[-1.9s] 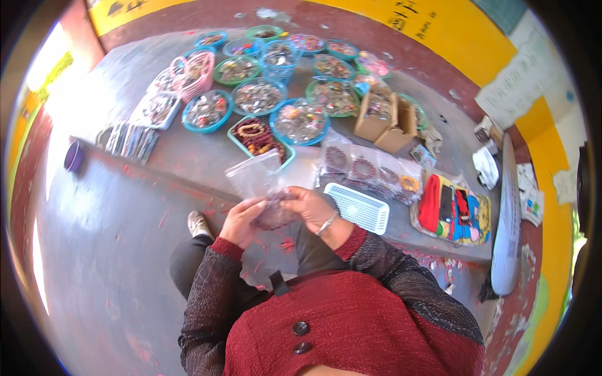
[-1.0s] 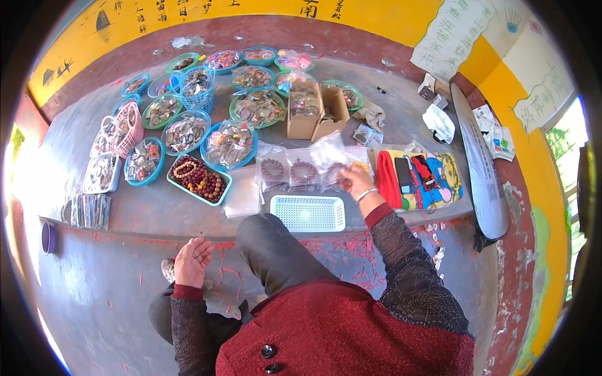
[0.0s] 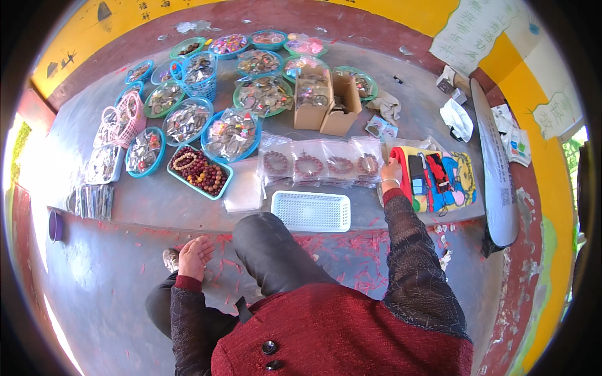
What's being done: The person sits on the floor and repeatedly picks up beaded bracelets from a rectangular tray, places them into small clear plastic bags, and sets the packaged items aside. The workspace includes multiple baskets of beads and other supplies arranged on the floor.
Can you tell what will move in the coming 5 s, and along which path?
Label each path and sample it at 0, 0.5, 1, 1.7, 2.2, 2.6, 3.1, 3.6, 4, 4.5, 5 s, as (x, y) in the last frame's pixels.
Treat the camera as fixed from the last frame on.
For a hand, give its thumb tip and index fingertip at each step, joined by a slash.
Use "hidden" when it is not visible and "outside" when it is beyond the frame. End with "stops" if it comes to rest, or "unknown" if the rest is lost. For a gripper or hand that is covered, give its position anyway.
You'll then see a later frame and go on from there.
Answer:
empty white perforated tray: (311, 211) (311, 209) (306, 206) (165, 237) (166, 233) (157, 206) (162, 204) (150, 208) stops
green rectangular tray of bracelets: (200, 172) (200, 172) (200, 172) (200, 172) (200, 172) (193, 173) (191, 203) (187, 209) stops
cream bead bracelet: (185, 161) (185, 161) (185, 161) (185, 161) (185, 161) (180, 160) (184, 189) stops
left hand: (198, 239)/(206, 238) (191, 232)/(200, 241) (188, 243)/(198, 248) (176, 250)/(176, 243) (166, 244)/(172, 242) (161, 221)/(155, 215) (161, 218)/(156, 220) (155, 220)/(156, 214) (178, 238)/(181, 232) (186, 232)/(189, 227) (181, 237)/(186, 232)
right hand: (386, 164)/(389, 160) (318, 232)/(318, 224) (332, 230)/(334, 230) (198, 269)/(197, 261) (225, 184)/(231, 189) (223, 194)/(223, 198) (225, 231)/(223, 239) (252, 203)/(253, 201) (257, 205)/(257, 203) (257, 198)/(258, 199) (252, 193)/(253, 193)

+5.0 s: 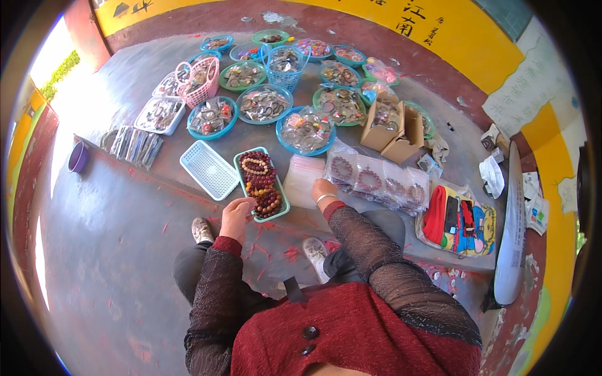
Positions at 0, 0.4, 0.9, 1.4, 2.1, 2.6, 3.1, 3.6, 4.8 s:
clear zip bag: (305, 180) (312, 169) (273, 216) (285, 236) (278, 209) (272, 203) (271, 205) stops
left hand: (247, 203)/(253, 199) (259, 201)/(265, 197) (256, 194)/(264, 189) (282, 213)/(287, 208) (279, 206)/(281, 207) (274, 207)/(279, 207) (275, 209)/(280, 207) (278, 210)/(283, 209) (279, 216)/(286, 219)
right hand: (316, 187)/(316, 188) (319, 167)/(320, 165) (300, 235)/(290, 229) (307, 208)/(300, 196) (291, 208)/(290, 204) (285, 212)/(284, 204) (286, 212)/(285, 204) (287, 212)/(287, 206) (289, 206)/(289, 201)

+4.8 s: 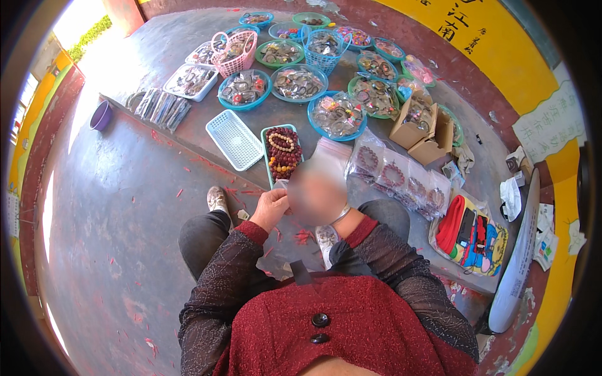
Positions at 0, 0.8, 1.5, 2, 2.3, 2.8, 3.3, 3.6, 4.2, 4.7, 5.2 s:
clear zip bag: (285, 189) (287, 203) (289, 216) (289, 232) (287, 227) (289, 217) (308, 224) (307, 226) (293, 225) (297, 223) (286, 223)
cream bead bracelet: (280, 142) (280, 142) (280, 142) (283, 141) (283, 143) (287, 144) (308, 181) (305, 185) (286, 186) (294, 181) (299, 182)
left hand: (291, 197)/(298, 201) (287, 197)/(284, 186) (276, 205)/(275, 208) (274, 214)/(271, 218) (271, 213)/(268, 215) (274, 206)/(273, 208) (294, 206)/(299, 200) (296, 206)/(302, 201) (278, 206)/(286, 200) (274, 204)/(281, 200) (275, 205)/(276, 206)
right hand: (302, 189)/(302, 183) (299, 198)/(295, 194) (295, 194)/(293, 189) (288, 146)/(291, 138) (293, 148)/(294, 144) (290, 138)/(289, 137) (317, 169)/(306, 176) (312, 171)/(307, 183) (296, 192)/(281, 192) (309, 173)/(300, 168) (319, 177)/(309, 174)

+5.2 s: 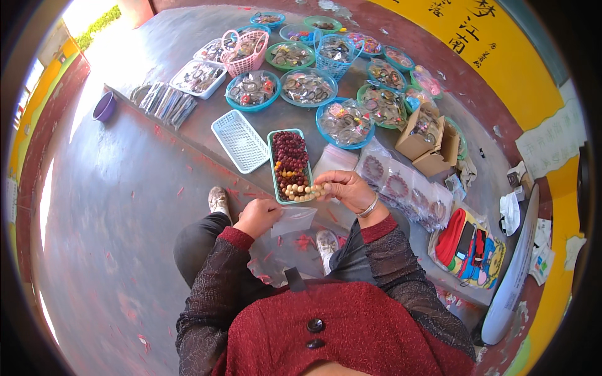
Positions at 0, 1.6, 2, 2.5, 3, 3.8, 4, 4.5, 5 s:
clear zip bag: (290, 230) (287, 216) (287, 191) (295, 188) (296, 193) (374, 145) (380, 164) stops
cream bead bracelet: (307, 192) (293, 214) (299, 214) (304, 205) (302, 204) (378, 145) (381, 169) stops
left hand: (280, 212)/(280, 213) (275, 206)/(280, 209) (244, 170)/(275, 174) (287, 205)/(291, 196) (285, 200)/(290, 187) (283, 201)/(289, 197) (285, 201)/(291, 198) (286, 201)/(292, 200) (280, 192)/(288, 194)
right hand: (326, 186)/(317, 182) (319, 211)/(301, 195) (307, 205)/(297, 200) (309, 190)/(303, 191) (304, 199)/(298, 182) (384, 153)/(382, 150) (382, 170)/(381, 169) (383, 172)/(382, 174) (341, 163)/(342, 162)

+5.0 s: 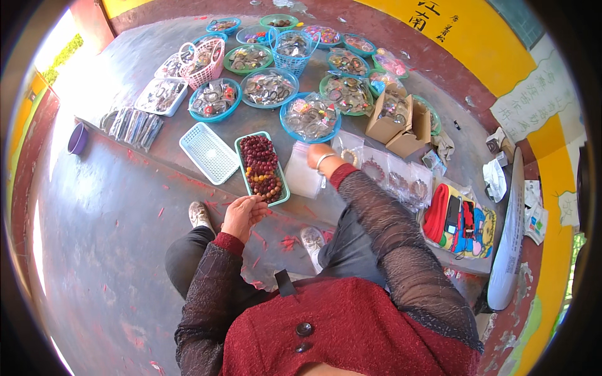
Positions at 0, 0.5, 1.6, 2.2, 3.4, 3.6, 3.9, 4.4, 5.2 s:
clear zip bag: hidden hidden (305, 170) (268, 200) (275, 218) (273, 218) (272, 215) (276, 184) (273, 185)
left hand: (254, 197)/(261, 198) (250, 198)/(258, 200) (252, 199)/(260, 200) (246, 187)/(263, 195) (258, 215)/(268, 214) (257, 214)/(264, 207) (255, 205)/(253, 205) (269, 209)/(273, 212) (262, 210)/(264, 205)
right hand: (313, 158)/(314, 157) (306, 190)/(306, 189) (313, 171)/(316, 173) (280, 232)/(275, 224) (292, 208)/(285, 206) (291, 212)/(286, 209) (285, 209)/(286, 209) (277, 211)/(279, 211) (277, 214)/(278, 211)

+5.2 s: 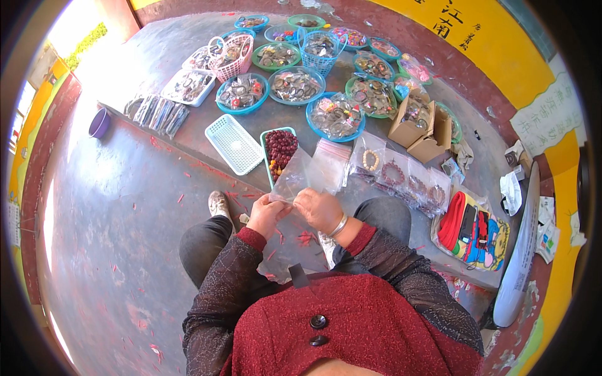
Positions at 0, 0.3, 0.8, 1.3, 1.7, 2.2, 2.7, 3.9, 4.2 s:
clear zip bag: (296, 178) (295, 183) (290, 195) (294, 210) (293, 216) (301, 211) (293, 214) (297, 226) (299, 226)
left hand: (283, 202)/(285, 197) (278, 204)/(276, 186) (288, 206)/(288, 203) (289, 207)/(288, 207) (287, 212)/(287, 213) (294, 217)/(292, 219) (291, 209)/(292, 209) (282, 217)/(281, 218) (283, 216)/(280, 218)
right hand: (298, 206)/(299, 203) (297, 207)/(299, 204) (305, 198)/(304, 193) (300, 223)/(300, 219) (299, 228)/(299, 223) (301, 229)/(296, 227) (291, 226)/(291, 222) (294, 152)/(294, 147) (294, 139)/(298, 137)

